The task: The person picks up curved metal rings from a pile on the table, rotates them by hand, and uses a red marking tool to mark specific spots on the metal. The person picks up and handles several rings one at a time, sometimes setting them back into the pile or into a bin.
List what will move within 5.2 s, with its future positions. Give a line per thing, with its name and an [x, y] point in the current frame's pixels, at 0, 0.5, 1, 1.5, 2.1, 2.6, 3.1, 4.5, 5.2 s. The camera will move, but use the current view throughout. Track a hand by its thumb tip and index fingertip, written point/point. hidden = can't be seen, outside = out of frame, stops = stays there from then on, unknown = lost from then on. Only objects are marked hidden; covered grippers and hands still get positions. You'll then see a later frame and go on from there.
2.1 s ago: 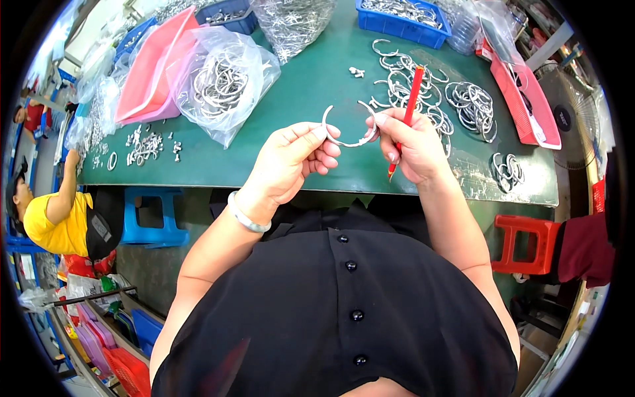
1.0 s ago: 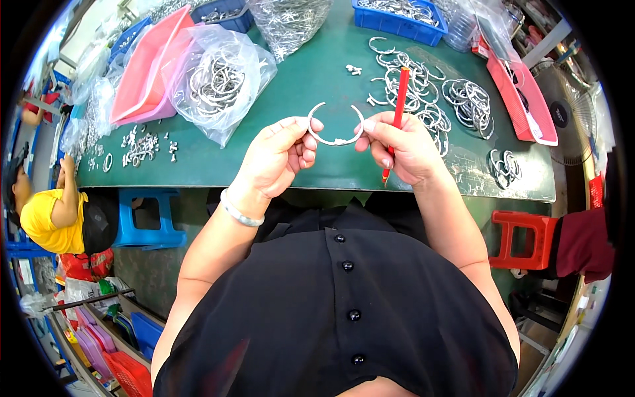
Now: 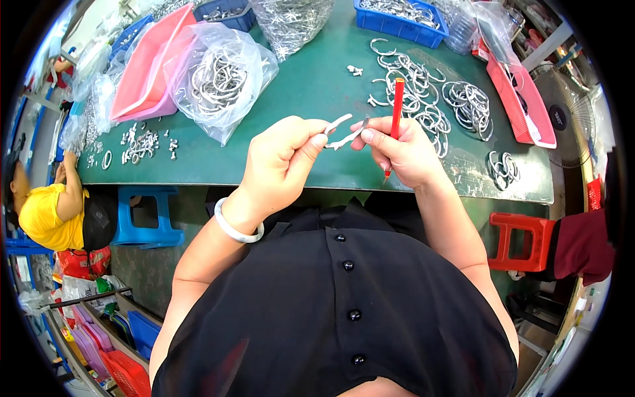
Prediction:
red marking pencil: [394, 130] [408, 137] [396, 150] [399, 130] [402, 116] [402, 118] [410, 142] [384, 184] [413, 152]
open silver metal ring: [339, 142] [339, 133] [327, 132] [340, 139] [349, 137] [349, 137] [348, 123] [332, 153] [335, 172]
left hand: [321, 137]/[329, 129] [312, 135]/[322, 121] [308, 123]/[324, 118] [317, 130]/[335, 132] [313, 126]/[329, 135] [316, 126]/[330, 132] [316, 135]/[325, 115] [311, 125]/[318, 119] [327, 138]/[335, 137]
right hand: [365, 133]/[355, 132] [370, 135]/[364, 126] [353, 145]/[352, 132] [359, 123]/[360, 124] [372, 111]/[369, 118] [372, 114]/[370, 121] [374, 136]/[367, 120] [353, 173]/[348, 158] [412, 133]/[387, 146]

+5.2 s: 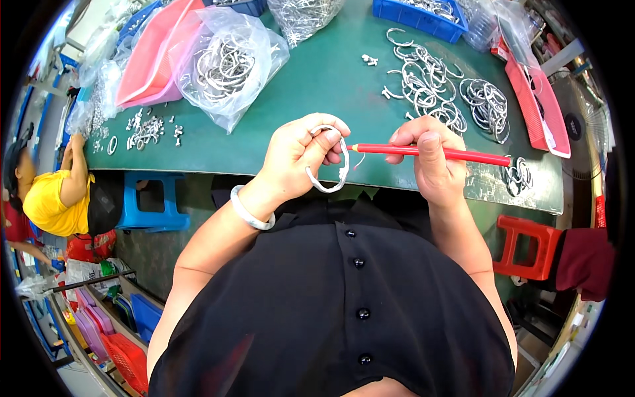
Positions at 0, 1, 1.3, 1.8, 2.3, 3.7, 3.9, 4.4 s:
red marking pencil: [429, 153] [434, 147] [428, 145] [434, 143] [431, 149] [436, 148] [441, 145] [478, 186]
left hand: [338, 131]/[346, 130] [336, 131]/[347, 132] [338, 132]/[349, 132] [336, 131]/[348, 128] [337, 128]/[347, 128] [334, 123]/[346, 125] [337, 122]/[349, 124] [346, 118]/[356, 119]
right hand: [429, 133]/[400, 143] [437, 122]/[408, 140] [428, 122]/[400, 140] [445, 119]/[411, 136] [424, 127]/[398, 141] [431, 129]/[401, 139] [447, 126]/[409, 136] [439, 162]/[424, 144]

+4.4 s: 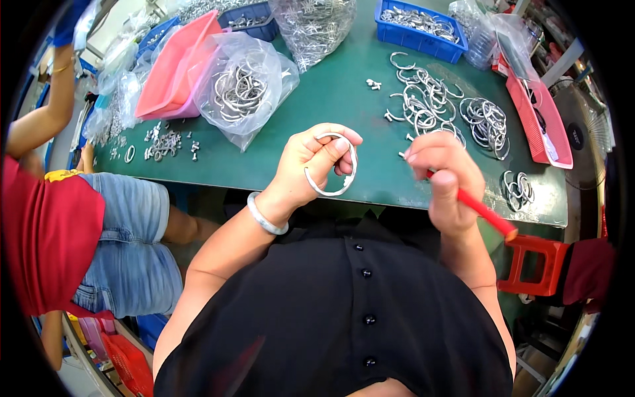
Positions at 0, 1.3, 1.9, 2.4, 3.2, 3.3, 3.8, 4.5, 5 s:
red marking pencil: [466, 199] [459, 130] [460, 109] [455, 106] [388, 177] [387, 175] [458, 161] [442, 162] [434, 192]
open silver metal ring: hidden hidden [443, 135] [449, 125] [418, 154] [417, 158] [412, 176] [383, 179] [376, 168]
left hand: [349, 140]/[358, 141] [359, 165]/[363, 158] [353, 172]/[356, 165] [347, 173]/[351, 166] [384, 148]/[392, 159] [387, 149]/[395, 159] [392, 152]/[395, 165] [357, 141]/[368, 153] [358, 153]/[369, 146]
right hand: [428, 178]/[417, 163] [449, 134]/[458, 137] [454, 117]/[455, 114] [460, 110]/[462, 113] [394, 165]/[400, 159] [395, 166]/[397, 146] [455, 160]/[453, 147] [414, 159]/[407, 165] [403, 181]/[404, 176]

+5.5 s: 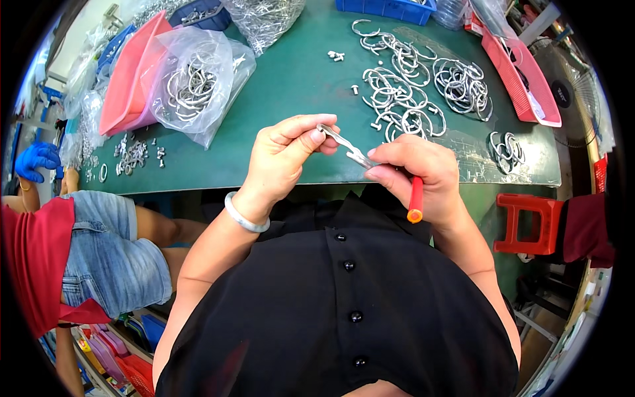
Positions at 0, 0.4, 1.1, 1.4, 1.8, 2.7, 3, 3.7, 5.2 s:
red marking pencil: [417, 187] [424, 165] [417, 172] [427, 144] [418, 144] [433, 168] [395, 183] [413, 124] [410, 126]
open silver metal ring: [346, 145] [362, 146] [291, 150] [280, 143] [263, 136] hidden hidden hidden hidden
open silver metal ring: hidden hidden hidden hidden hidden [423, 128] [373, 124] [344, 146] [345, 149]
left hand: [320, 132]/[331, 118] [327, 145]/[342, 129] [310, 111]/[321, 111] [298, 111]/[313, 109] [275, 101]/[288, 101] [303, 105]/[311, 98] [357, 154]/[363, 134] [312, 111]/[330, 119] [318, 125]/[334, 123]
right hand: [371, 174]/[376, 159] [387, 158]/[388, 150] [378, 164]/[380, 148] [411, 144]/[411, 130] [420, 146]/[416, 131] [424, 140]/[418, 129] [398, 149]/[386, 134] [377, 127]/[370, 133] [376, 125]/[371, 135]

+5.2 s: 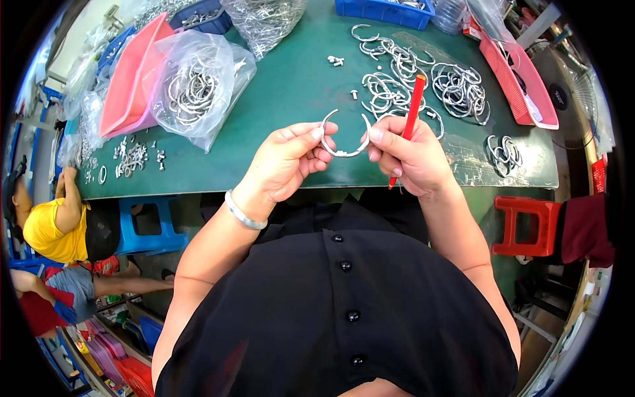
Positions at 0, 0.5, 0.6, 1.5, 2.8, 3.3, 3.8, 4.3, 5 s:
red marking pencil: [408, 130] [400, 179] [397, 182] [412, 160] [427, 112] [459, 88] [389, 96] [381, 99] [382, 120]
open silver metal ring: [344, 153] [339, 145] [340, 148] [358, 149] hidden hidden hidden hidden hidden
open silver metal ring: hidden hidden hidden hidden hidden [441, 93] [341, 97] [309, 128] [306, 129]
left hand: [318, 129]/[333, 128] [312, 129]/[328, 114] [312, 130]/[330, 115] [323, 151]/[342, 134] [172, 80]/[174, 78] [206, 92]/[202, 79] [304, 110]/[320, 97] [269, 109]/[281, 119] [273, 112]/[288, 105]
right hand: [375, 130]/[370, 139] [356, 171]/[364, 160] [353, 177]/[363, 160] [379, 158]/[379, 150] [427, 115]/[427, 109] [447, 86]/[448, 85] [356, 86]/[345, 84] [349, 92]/[337, 99] [335, 124]/[335, 120]

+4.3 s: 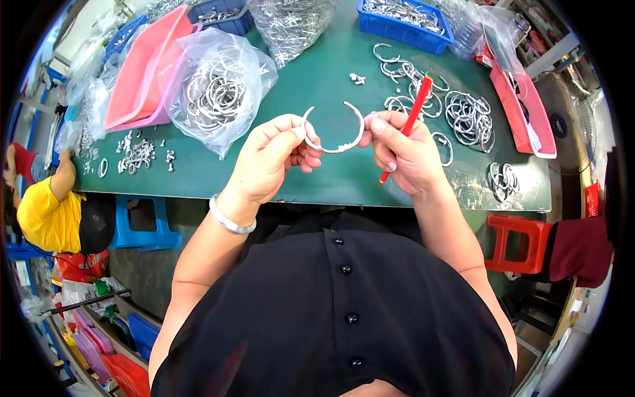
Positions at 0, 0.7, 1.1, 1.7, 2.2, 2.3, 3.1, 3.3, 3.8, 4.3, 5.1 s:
red marking pencil: [407, 129] [407, 150] [397, 167] [406, 157] [402, 156] [401, 155] [399, 148] [398, 147] [404, 149] [432, 150] [436, 144]
open silver metal ring: [337, 149] [334, 150] [327, 150] [339, 146] [358, 152] [356, 151] [331, 157] [331, 156] [288, 149] [272, 149] hidden
left hand: [300, 126]/[310, 137] [301, 129]/[316, 122] [305, 134]/[321, 127] [311, 144]/[319, 127] [332, 163]/[343, 145] [332, 163]/[343, 145] [304, 126]/[314, 132] [303, 127]/[313, 133] [304, 127]/[318, 133] [287, 124]/[302, 129] [210, 84]/[205, 73]
right hand: [379, 120]/[365, 124] [363, 149]/[363, 145] [351, 165]/[355, 158] [366, 154]/[370, 148] [363, 154]/[365, 145] [362, 154]/[364, 145] [361, 151]/[360, 150] [359, 150]/[360, 151] [367, 149]/[364, 150] [399, 143]/[394, 141] [428, 144]/[432, 143]

